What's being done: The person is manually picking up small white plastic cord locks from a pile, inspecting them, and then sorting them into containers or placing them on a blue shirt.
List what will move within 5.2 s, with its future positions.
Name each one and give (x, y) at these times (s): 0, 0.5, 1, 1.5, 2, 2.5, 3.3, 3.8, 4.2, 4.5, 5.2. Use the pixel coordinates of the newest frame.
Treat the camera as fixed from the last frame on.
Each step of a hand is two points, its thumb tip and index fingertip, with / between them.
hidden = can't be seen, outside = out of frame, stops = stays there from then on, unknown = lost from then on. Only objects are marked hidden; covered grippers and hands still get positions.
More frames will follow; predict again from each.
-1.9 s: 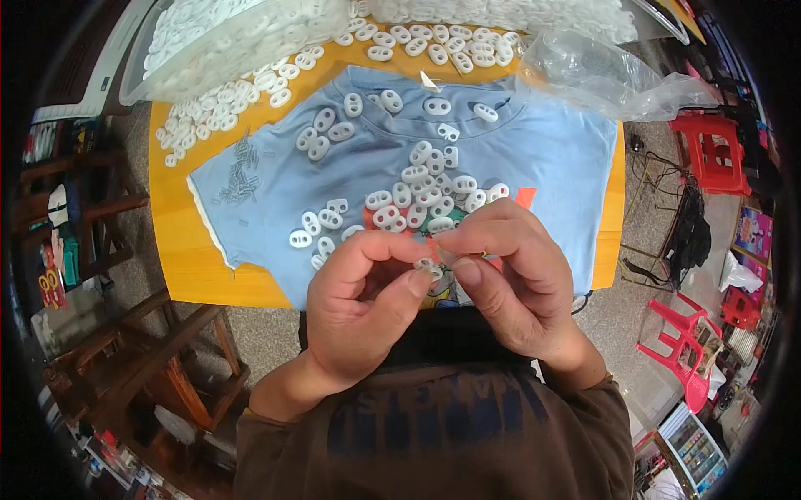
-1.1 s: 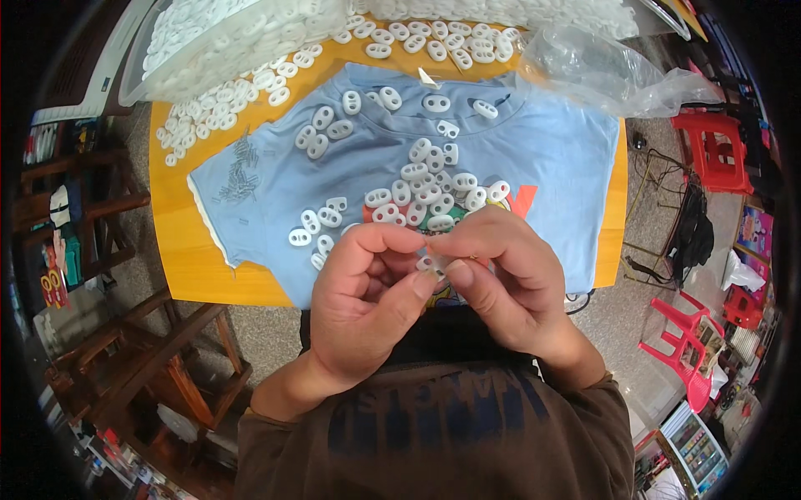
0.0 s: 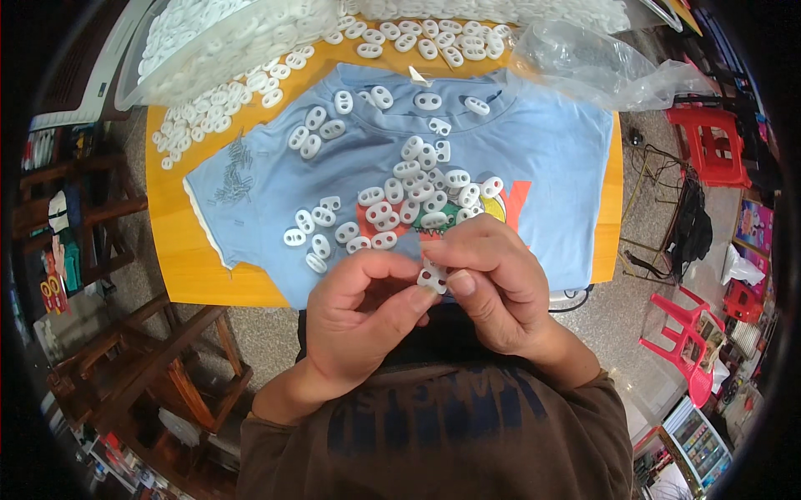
white cord lock plunger: (431, 281) (429, 291) (434, 291) (435, 290) (438, 292) (449, 297) (451, 299) (450, 295) (448, 291) (442, 296) (439, 293)
white oval cord lock shell: (436, 269) (437, 272) (438, 276) (439, 276) (440, 280) (456, 287) (455, 292) (452, 286) (449, 281) (444, 287) (441, 291)
left hand: (423, 295)/(415, 266) (421, 298)/(414, 295) (423, 296)/(415, 290) (427, 301)/(418, 257) (420, 296)/(420, 255) (445, 316)/(441, 270) (445, 311)/(440, 280) (448, 301)/(443, 277) (432, 302)/(426, 270) stops
right hand: (447, 278)/(431, 253) (447, 287)/(435, 258) (447, 301)/(429, 265) (449, 292)/(429, 260) (441, 310)/(427, 263) (457, 309)/(441, 272) (456, 308)/(442, 272) (459, 296)/(447, 272) (479, 299)/(435, 260) (455, 311)/(430, 264) (446, 308)/(437, 273)

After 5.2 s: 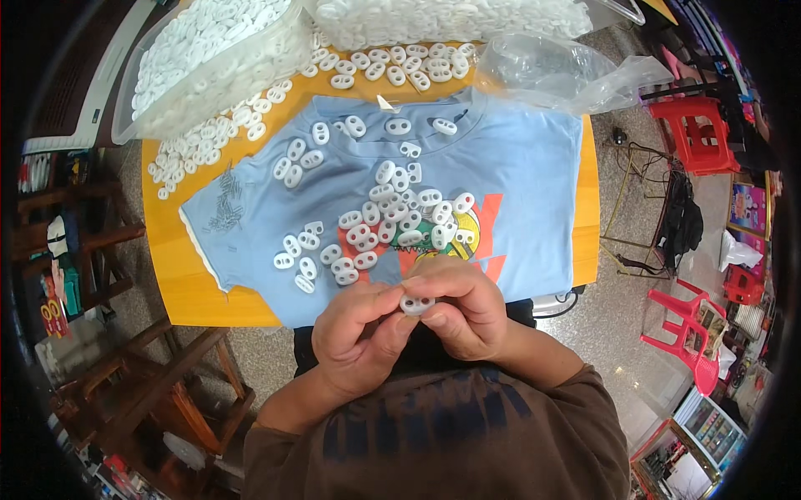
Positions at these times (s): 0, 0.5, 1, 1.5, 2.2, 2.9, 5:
white oval cord lock shell: (417, 304) (410, 299) (415, 319) (415, 321) (408, 318) (405, 304) hidden
left hand: (410, 319)/(397, 289) (399, 310)/(387, 289) (398, 329)/(405, 327) (396, 331)/(398, 334) (396, 321)/(396, 316) (381, 305)/(382, 298) (372, 206)/(382, 187)
right hand: (423, 320)/(410, 288) (416, 314)/(410, 285) (423, 314)/(413, 308) (424, 318)/(414, 311) (418, 316)/(403, 306) (418, 330)/(402, 286) (457, 243)/(451, 217)

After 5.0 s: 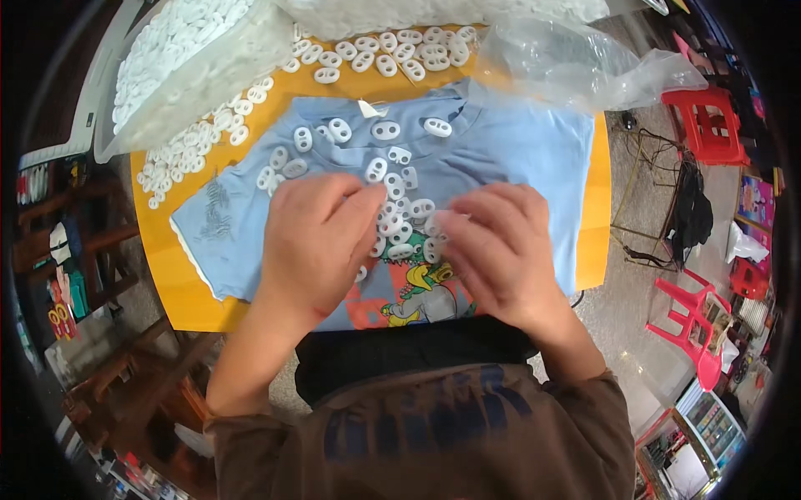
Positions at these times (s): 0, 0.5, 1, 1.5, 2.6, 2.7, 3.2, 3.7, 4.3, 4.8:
white cord lock plunger: hidden (342, 194) (345, 228) (354, 226) (216, 260) (218, 259) (218, 255) (247, 314) (341, 377) (362, 366)
small metal spring: hidden hidden hidden hidden hidden hidden hidden (271, 312) (352, 386) (371, 373)
left hand: (366, 212)/(375, 193) (337, 208)/(344, 183) (340, 239)/(336, 207) (338, 242)/(340, 218) (219, 270)/(209, 263) (220, 269)/(210, 262) (221, 262)/(212, 257) (239, 317)/(234, 306) (327, 375)/(328, 362) (353, 367)/(352, 354)
right hand: (458, 249)/(451, 224) (469, 233)/(459, 208) (432, 187)/(416, 165) (433, 184)/(412, 169) (244, 215)/(235, 209) (245, 216)/(239, 208) (246, 215)/(238, 213) (289, 320)/(273, 309) (369, 389)/(366, 357) (390, 376)/(388, 351)

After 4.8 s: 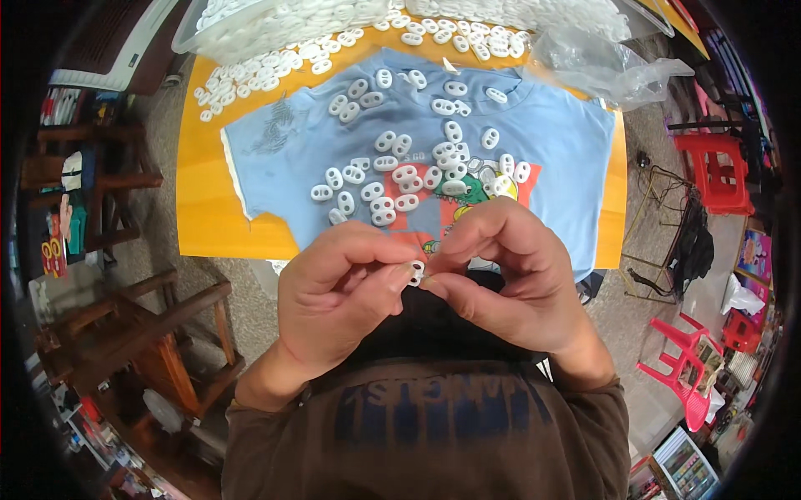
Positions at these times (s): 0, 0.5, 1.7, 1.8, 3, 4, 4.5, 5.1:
white cord lock plunger: (414, 272) (424, 269) (422, 252) (421, 252) (408, 218) (438, 212) (447, 212) (444, 218)
white oval cord lock shell: (491, 137) (491, 137) (491, 137) (491, 137) (494, 150) (487, 197) (481, 198) (475, 205)
small metal spring: (424, 279) (432, 270) (430, 248) (428, 249) (422, 225) (454, 211) (460, 210) (456, 216)
left hand: (403, 276)/(408, 254) (412, 277)/(422, 261) (413, 256)/(416, 238) (412, 256)/(416, 239) (401, 227)/(399, 199) (429, 212)/(420, 193) (436, 213)/(428, 193) (439, 220)/(429, 205)
right hand: (440, 291)/(452, 248) (449, 276)/(449, 253) (441, 250)/(434, 244) (439, 251)/(436, 246) (500, 161)/(495, 141) (492, 212)/(485, 181) (497, 207)/(478, 170) (483, 215)/(475, 189)

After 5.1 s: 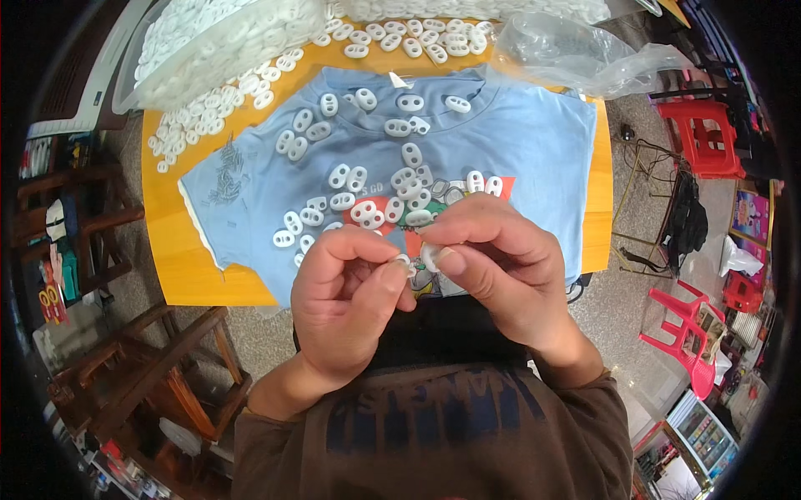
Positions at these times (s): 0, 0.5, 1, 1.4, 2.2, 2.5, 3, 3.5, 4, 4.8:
white cord lock plunger: (404, 265) (409, 262) (414, 268) (425, 282) (440, 308) (437, 301) (444, 293) (379, 310) hidden hidden
white oval cord lock shell: (431, 257) (422, 257) (423, 258) (431, 269) (444, 299) (440, 295) (446, 286) (376, 308) hidden hidden
left hand: (399, 267)/(386, 253) (401, 269)/(394, 250) (400, 278)/(387, 225) (411, 300)/(404, 246) (431, 318)/(416, 288) (433, 312)/(419, 286) (435, 301)/(422, 277) (372, 319)/(354, 291) (217, 304)/(214, 295) (295, 238)/(293, 213)
right hand: (444, 262)/(432, 235) (432, 263)/(424, 232) (425, 292)/(410, 223) (433, 304)/(414, 231) (449, 328)/(420, 265) (451, 315)/(423, 264) (464, 308)/(423, 259) (406, 323)/(376, 284) (490, 215)/(479, 195) (484, 210)/(482, 188)

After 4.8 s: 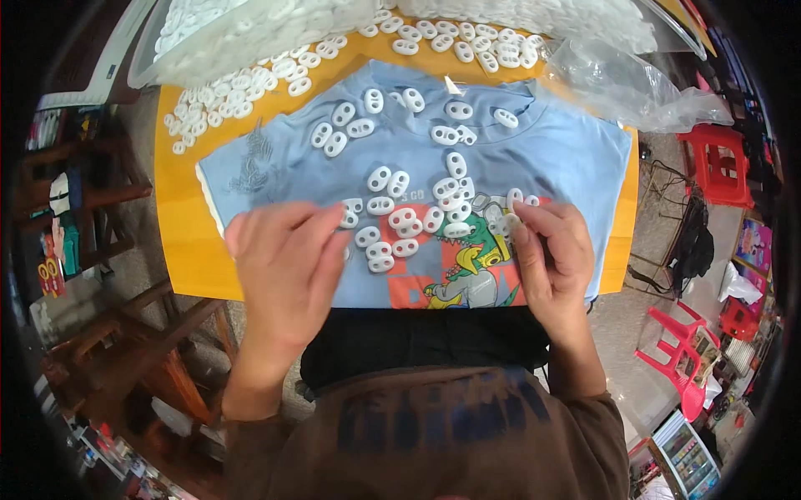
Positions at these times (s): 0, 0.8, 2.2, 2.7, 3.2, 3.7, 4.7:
white cord lock plunger: (353, 206) (327, 207) hidden (279, 256) (345, 275) (419, 294) (415, 291)
small metal spring: hidden hidden hidden (310, 246) (396, 280) (441, 295) (430, 295)
left hand: (325, 241)/(327, 215) (323, 223)/(311, 212) (243, 219)/(236, 204) (273, 261)/(263, 242) (389, 285)/(381, 280) (411, 305)/(413, 279) (404, 301)/(405, 280)
right hand: (519, 228)/(522, 207) (406, 152)/(395, 128) (301, 154)/(296, 149) (308, 233)/(322, 233) (410, 283)/(400, 280) (464, 297)/(446, 294) (441, 301)/(441, 293)

